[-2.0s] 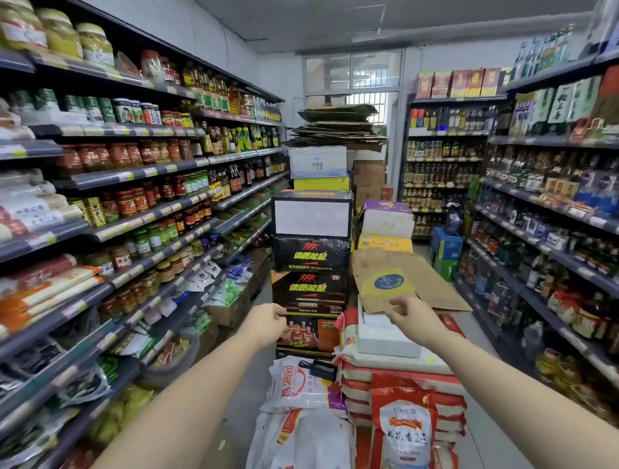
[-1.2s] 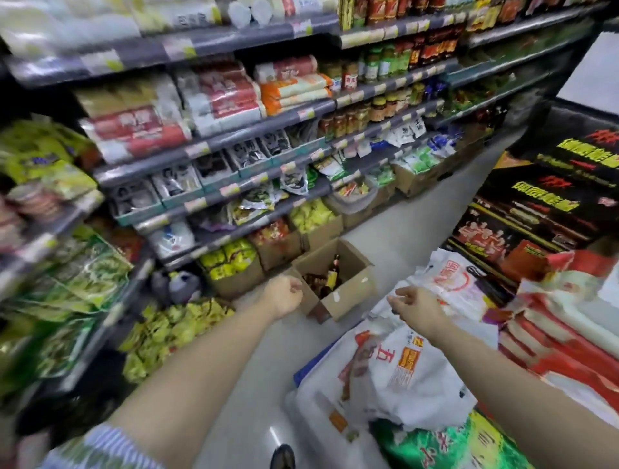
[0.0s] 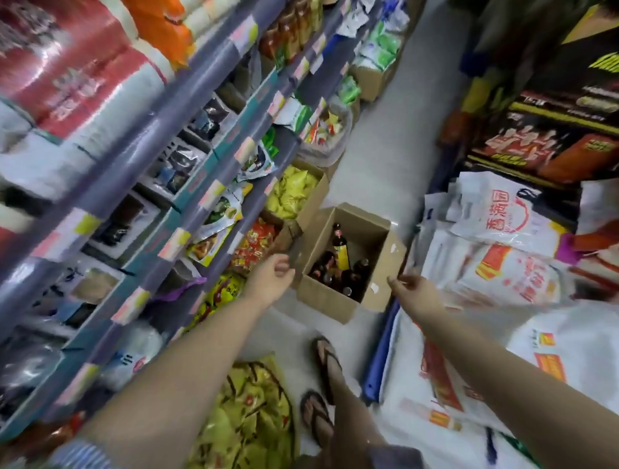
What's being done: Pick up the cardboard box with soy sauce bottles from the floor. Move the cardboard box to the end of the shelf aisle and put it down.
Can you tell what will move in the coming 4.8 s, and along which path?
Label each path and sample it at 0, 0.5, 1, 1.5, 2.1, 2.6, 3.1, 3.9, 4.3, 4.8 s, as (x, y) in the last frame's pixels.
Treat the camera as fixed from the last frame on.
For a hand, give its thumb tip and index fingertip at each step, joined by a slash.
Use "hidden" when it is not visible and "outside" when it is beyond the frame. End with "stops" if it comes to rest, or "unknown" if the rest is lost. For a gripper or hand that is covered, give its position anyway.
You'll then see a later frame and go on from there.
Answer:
open cardboard box: (346, 263) (346, 263) (346, 263) (344, 267) (347, 263) (365, 243) (408, 159) (451, 31) outside outside
left hand: (292, 272)/(286, 261) (326, 224)/(320, 213) (329, 230)/(324, 214) (324, 247)/(324, 222) (322, 242)/(331, 217) (328, 217)/(343, 186) (365, 114)/(384, 66) outside outside outside
right hand: (387, 274)/(397, 280) (386, 236)/(397, 243) (368, 245)/(391, 244) (370, 259)/(385, 249) (377, 263)/(392, 243) (405, 237)/(420, 214) (472, 140)/(491, 105) outside outside outside

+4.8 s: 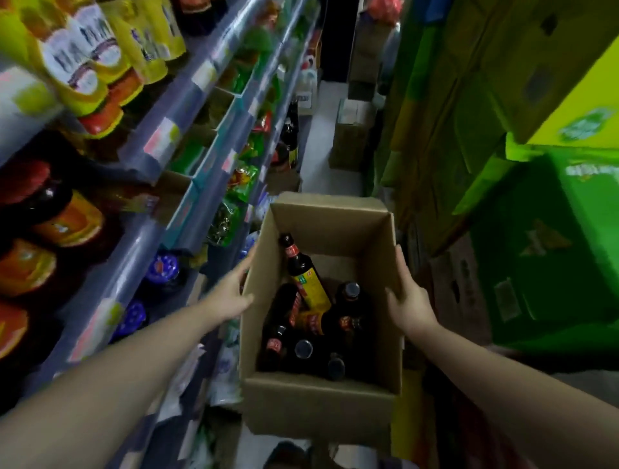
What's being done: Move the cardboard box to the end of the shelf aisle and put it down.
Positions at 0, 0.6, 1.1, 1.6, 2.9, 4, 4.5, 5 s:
open cardboard box: (324, 311) (336, 184) (340, 126) (340, 92) (333, 117) (333, 169) (335, 184) (334, 181)
left hand: (256, 297)/(262, 243) (287, 166)/(292, 129) (304, 103)/(305, 75) (307, 71)/(312, 43) (310, 92)/(309, 73) (311, 148)/(310, 129) (312, 161)/(312, 145) (314, 155)/(313, 140)
right hand: (387, 288)/(402, 242) (380, 154)/(389, 123) (377, 102)/(382, 77) (370, 69)/(377, 46) (357, 93)/(363, 71) (352, 146)/(356, 130) (353, 162)/(358, 146) (353, 156)/(358, 143)

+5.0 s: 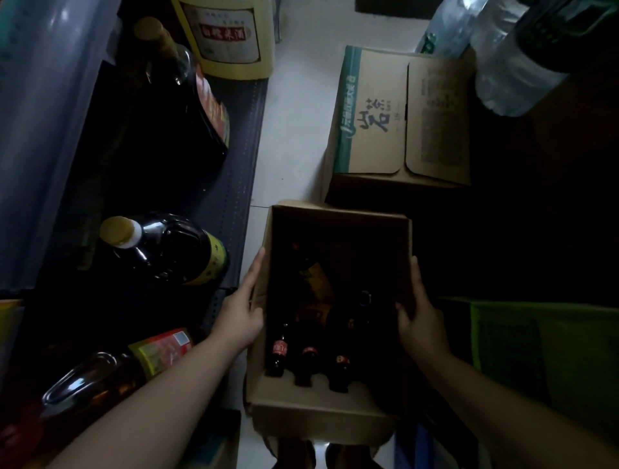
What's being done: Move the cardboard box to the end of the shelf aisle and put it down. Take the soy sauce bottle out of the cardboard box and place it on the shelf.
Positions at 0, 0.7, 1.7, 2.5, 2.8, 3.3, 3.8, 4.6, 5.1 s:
soy sauce bottle with bright yellow label: (309, 346) (309, 346) (309, 346) (315, 337) (297, 335) hidden hidden hidden hidden
soy sauce bottle with red label: (360, 302) (360, 302) (360, 302) (370, 285) (385, 267) hidden hidden hidden hidden
left hand: (265, 303)/(261, 247) (302, 313)/(293, 273) (334, 363)/(331, 316) (329, 335)/(330, 307) (339, 326)/(314, 313) unknown
right hand: (395, 300)/(417, 255) (377, 298)/(381, 254) (356, 290)/(377, 267) (356, 276)/(365, 260) (368, 257)/(381, 242) unknown

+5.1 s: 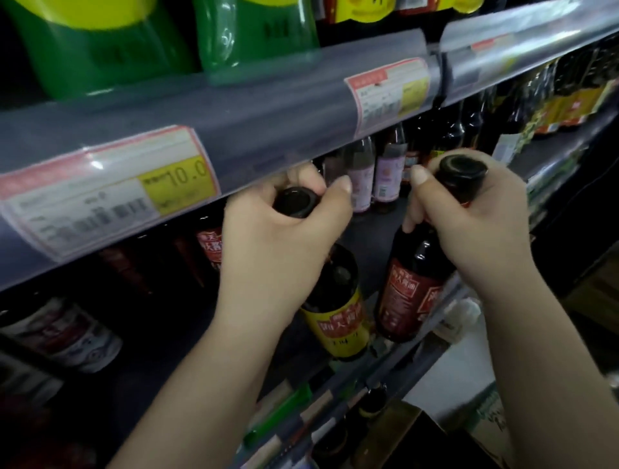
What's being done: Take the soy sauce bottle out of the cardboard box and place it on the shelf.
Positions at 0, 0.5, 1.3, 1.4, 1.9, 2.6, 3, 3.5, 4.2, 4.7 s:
soy sauce bottle with bright yellow label: (334, 300) (243, 312) (249, 292) (249, 292) (261, 294) (264, 293) (265, 295) (269, 287) (276, 282) hidden
soy sauce bottle with red label: (416, 276) (349, 276) (343, 247) (342, 247) (347, 249) (347, 256) (349, 257) (346, 247) (359, 236) (359, 236)
left hand: (345, 179)/(319, 215) (237, 180)/(249, 162) (242, 183)/(233, 200) (242, 184)/(238, 202) (255, 186)/(263, 180) (266, 182)/(265, 198) (265, 174)/(251, 177) (264, 219)/(215, 177) (389, 293)/(380, 255) (491, 360)/(491, 345)
right hand: (414, 166)/(420, 198) (348, 159)/(355, 188) (324, 159)/(331, 173) (322, 159)/(329, 173) (325, 168)/(332, 185) (319, 159)/(328, 169) (315, 160)/(327, 163) (332, 193)/(345, 170) (416, 251)/(437, 229) (557, 394)/(569, 387)

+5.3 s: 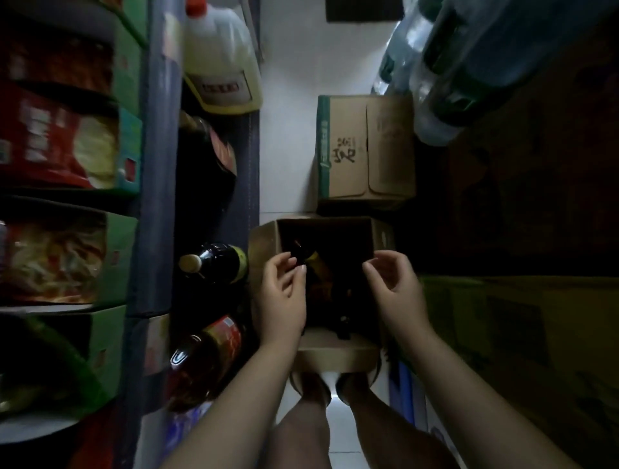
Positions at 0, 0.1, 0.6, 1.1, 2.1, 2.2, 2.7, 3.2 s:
soy sauce bottle with red label: hidden hidden hidden (302, 305) (303, 291) stops
soy sauce bottle with golden-orange label: (324, 293) (324, 293) (324, 293) (324, 293) (333, 285) (334, 285) stops
left hand: (301, 268)/(293, 253) (303, 273)/(295, 259) (311, 292)/(302, 279) (318, 310)/(299, 292) (311, 297)/(304, 281) (316, 298)/(305, 280) (320, 291)/(315, 286) (313, 286)/(311, 282)
right hand: (365, 266)/(371, 253) (357, 272)/(363, 259) (341, 292)/(350, 285) (343, 295)/(357, 296) (340, 281)/(354, 277) (340, 281)/(353, 276) (327, 286)/(332, 280) (340, 289)/(341, 279)

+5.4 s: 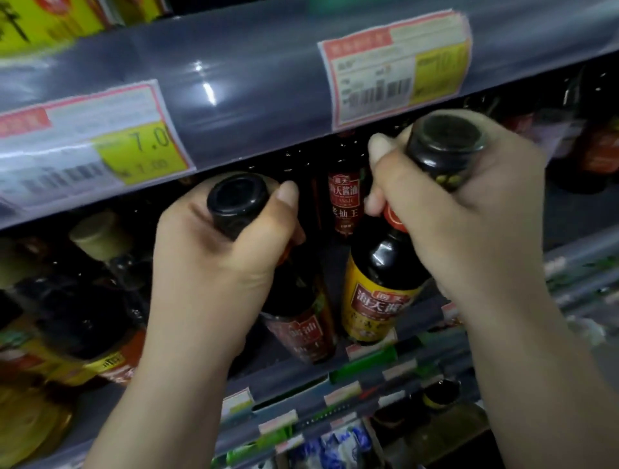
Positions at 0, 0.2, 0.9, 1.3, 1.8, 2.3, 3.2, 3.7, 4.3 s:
soy sauce bottle with red label: hidden hidden (283, 278) (286, 270) (293, 274) (333, 249) hidden hidden hidden
soy sauce bottle with golden-orange label: hidden hidden (338, 262) (337, 255) (339, 256) (376, 230) hidden hidden hidden

